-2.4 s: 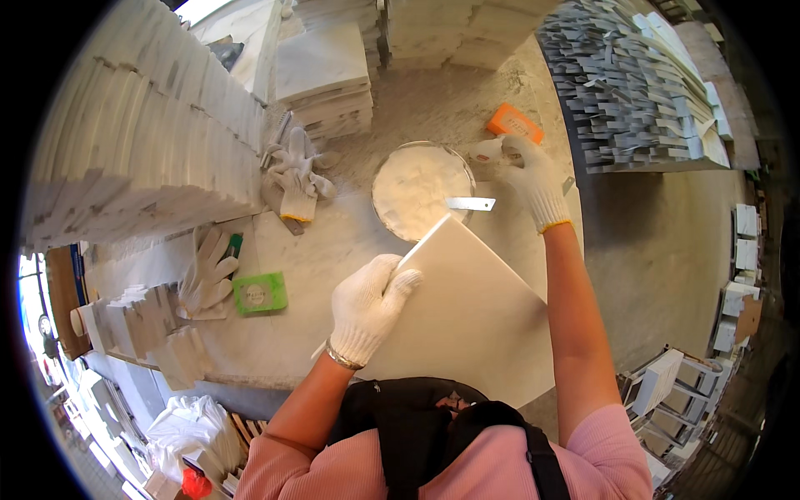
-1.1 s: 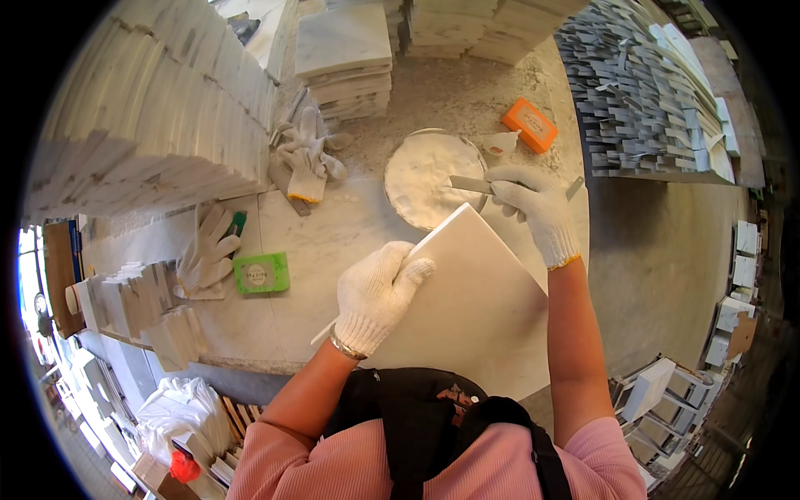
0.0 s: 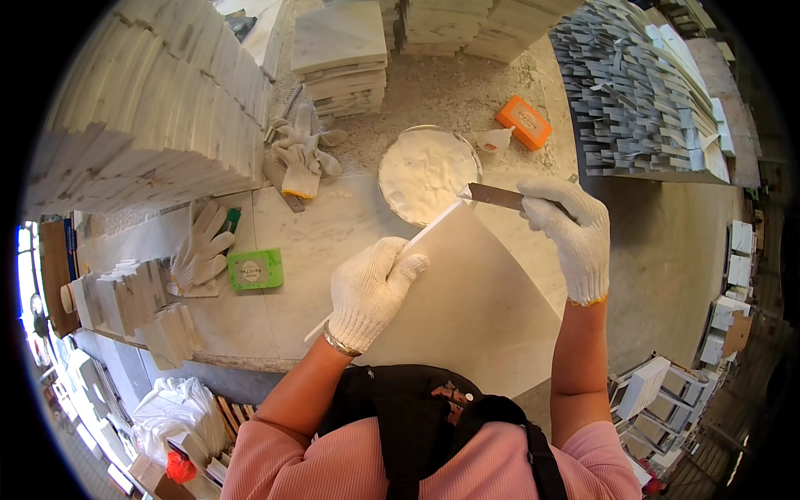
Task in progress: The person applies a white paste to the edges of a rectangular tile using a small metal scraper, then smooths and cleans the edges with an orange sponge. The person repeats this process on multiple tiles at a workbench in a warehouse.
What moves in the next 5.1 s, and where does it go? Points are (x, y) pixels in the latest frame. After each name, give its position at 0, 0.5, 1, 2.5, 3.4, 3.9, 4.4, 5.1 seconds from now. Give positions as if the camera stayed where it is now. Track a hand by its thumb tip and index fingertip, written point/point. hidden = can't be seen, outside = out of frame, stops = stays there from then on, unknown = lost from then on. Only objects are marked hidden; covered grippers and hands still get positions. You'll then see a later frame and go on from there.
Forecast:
small metal scraper: (501, 197) (501, 198) (499, 201) (478, 189) stops
small translucent squeeze bottle: (495, 140) (495, 140) (495, 140) (516, 154) (516, 220) (512, 220) (513, 218) (502, 137)
right hand: (531, 204)/(523, 190) (533, 207)/(528, 191) (535, 207)/(526, 193) (516, 166)/(513, 153) (518, 242)/(511, 205) (515, 241)/(510, 207) (518, 238)/(512, 204) (500, 146)/(504, 135)

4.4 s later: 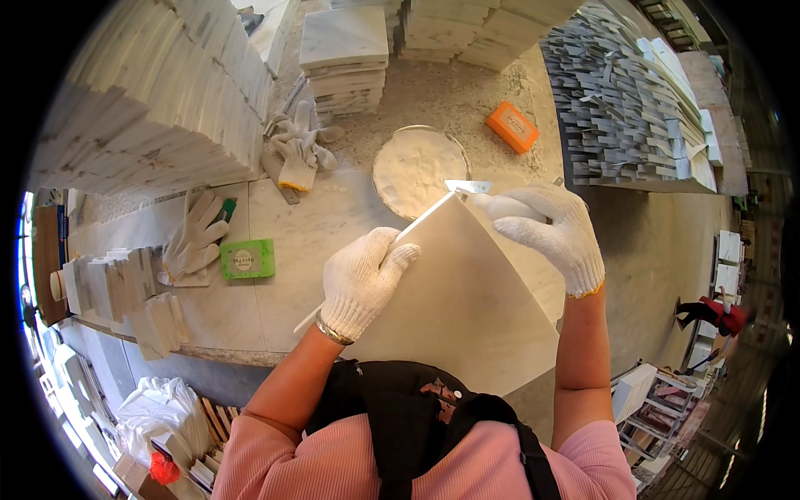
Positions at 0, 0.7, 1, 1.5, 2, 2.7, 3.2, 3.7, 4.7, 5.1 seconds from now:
small metal scraper: (468, 186) (468, 186) (468, 186) (469, 188) (458, 177) (494, 190) (494, 194) (495, 196) (501, 209) (465, 185)
small translucent squeeze bottle: (501, 206) (492, 139) (484, 142) stops
right hand: (506, 229)/(500, 198) (490, 148)/(493, 138) (488, 151)/(493, 139) (477, 186)/(474, 182) (477, 178)/(470, 174) (520, 191)/(511, 183) (525, 201)/(516, 186) (526, 204)/(520, 188) (532, 212)/(524, 201) (470, 181)/(471, 177)

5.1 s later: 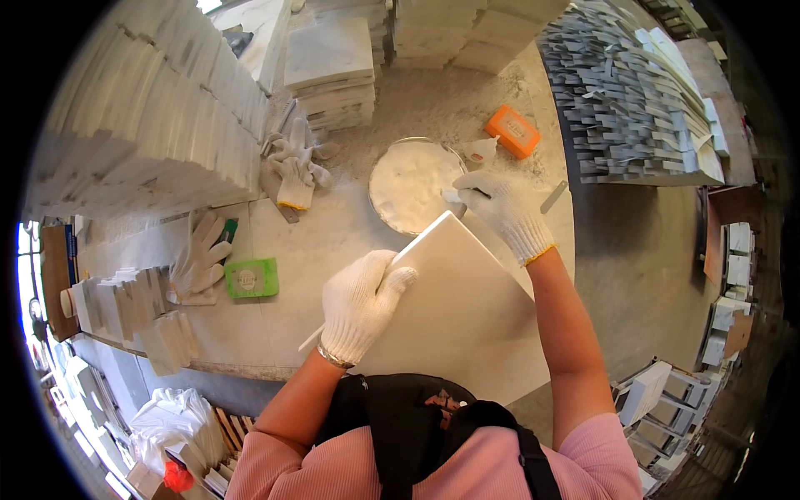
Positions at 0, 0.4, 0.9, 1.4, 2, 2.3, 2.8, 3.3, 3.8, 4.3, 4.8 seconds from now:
small translucent squeeze bottle: (482, 150) (483, 148) (519, 193) (501, 223) (496, 223) (495, 222) (507, 198) (500, 150) (482, 150) stops
right hand: (467, 192)/(469, 186) (480, 158)/(486, 147) (511, 209)/(511, 179) (506, 241)/(497, 206) (499, 243)/(490, 209) (498, 240)/(495, 212) (509, 215)/(510, 187) (502, 159)/(502, 145) (485, 164)/(484, 147) (510, 252)/(501, 240) (495, 196)/(490, 183)

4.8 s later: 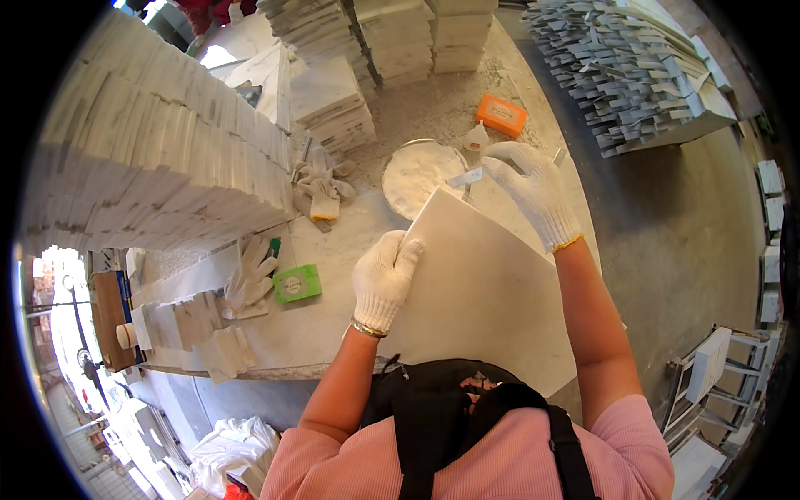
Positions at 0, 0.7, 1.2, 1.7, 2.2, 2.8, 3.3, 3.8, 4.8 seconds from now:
white marble tile: (475, 301) (472, 298) (468, 293) (470, 293) (471, 292) (480, 311) (490, 304) (480, 294) (469, 276)
small metal scraper: (465, 179) (462, 175) (465, 175) (475, 181) (473, 174) (449, 234) (504, 187) (516, 260) (496, 253)
left hand: (418, 242)/(410, 240) (417, 251)/(408, 247) (423, 250)/(413, 245) (424, 247)/(415, 244) (422, 248)/(412, 242) (420, 246)/(411, 244) (417, 240)/(409, 239) (418, 237)/(402, 220) (442, 332)/(453, 327)
right hand: (484, 170)/(482, 162) (480, 171)/(476, 167) (485, 168)/(478, 166) (502, 176)/(496, 168) (500, 171)/(496, 160) (461, 216)/(457, 225) (528, 194)/(517, 188) (525, 257)/(523, 255) (507, 251)/(503, 246)

